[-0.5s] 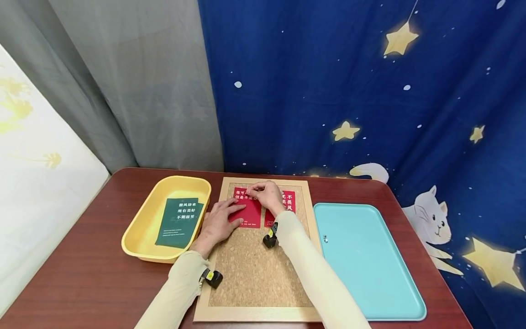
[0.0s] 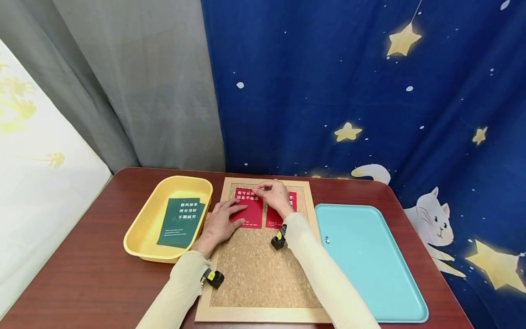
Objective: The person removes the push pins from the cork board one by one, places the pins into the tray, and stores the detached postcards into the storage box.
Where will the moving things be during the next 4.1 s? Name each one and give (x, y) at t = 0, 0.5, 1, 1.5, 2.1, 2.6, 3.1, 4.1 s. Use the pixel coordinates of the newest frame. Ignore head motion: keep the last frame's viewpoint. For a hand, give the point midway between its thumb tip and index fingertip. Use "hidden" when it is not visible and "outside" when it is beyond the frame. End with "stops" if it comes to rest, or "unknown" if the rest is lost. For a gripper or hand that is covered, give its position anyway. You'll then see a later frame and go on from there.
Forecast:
small silver push pin: (253, 189) (260, 189) (268, 190) (272, 190) (280, 192) (288, 195) (297, 198) (319, 210)
right hand: (249, 190) (257, 189) (264, 190) (269, 190) (277, 192) (285, 195) (294, 198) (315, 209)

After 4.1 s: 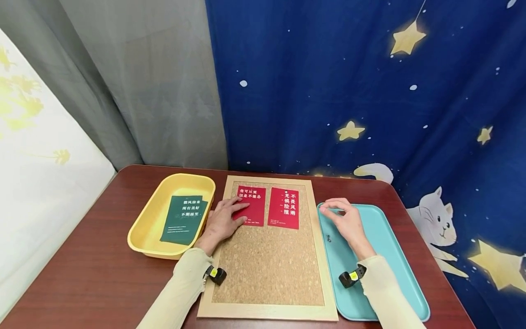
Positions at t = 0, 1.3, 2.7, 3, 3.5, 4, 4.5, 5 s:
small silver push pin: (321, 208) (334, 222) hidden hidden hidden hidden hidden hidden
left hand: (242, 211) (242, 211) (242, 211) (242, 211) (242, 211) (242, 209) (240, 202) (239, 198)
right hand: (317, 208) (331, 221) (315, 216) (309, 216) (305, 220) stops

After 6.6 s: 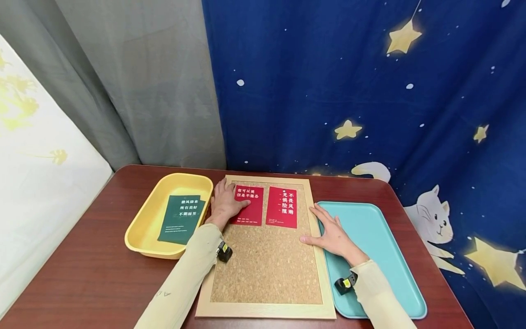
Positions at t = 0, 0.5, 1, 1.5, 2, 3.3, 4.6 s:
red postcard with horizontal white text: (247, 206) (248, 205) (247, 204) (244, 202) (242, 201) (231, 198) (207, 195)
left hand: (236, 193) (237, 193) (238, 189) (237, 185) (234, 183) (220, 179) (191, 176)

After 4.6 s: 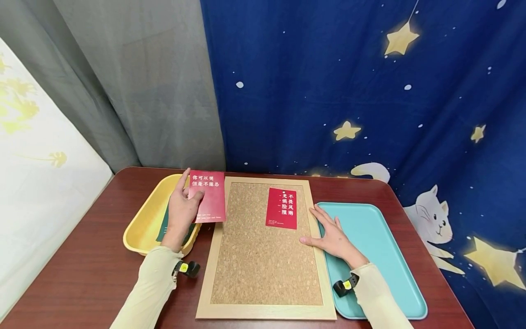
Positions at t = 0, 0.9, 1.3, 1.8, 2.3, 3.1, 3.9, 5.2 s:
red postcard with horizontal white text: (207, 196) (194, 198) (188, 197) (179, 197) (180, 203) (184, 210) stops
left hand: (191, 178) (174, 184) (169, 185) (161, 183) (162, 188) (163, 199) (166, 195) (219, 196)

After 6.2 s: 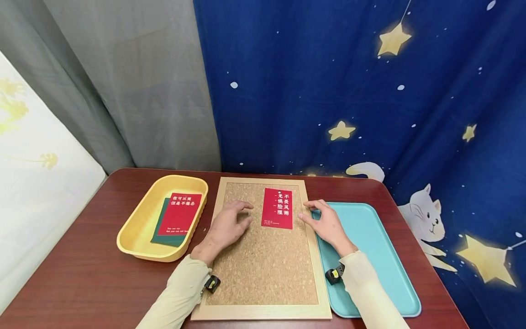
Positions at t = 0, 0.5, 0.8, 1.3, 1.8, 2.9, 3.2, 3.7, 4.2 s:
left hand: (247, 213) (254, 213) (259, 214) (264, 216) stops
right hand: (297, 210) (294, 208) (292, 207) (291, 206) (287, 204) (284, 198) (283, 197) (280, 196) (278, 195)

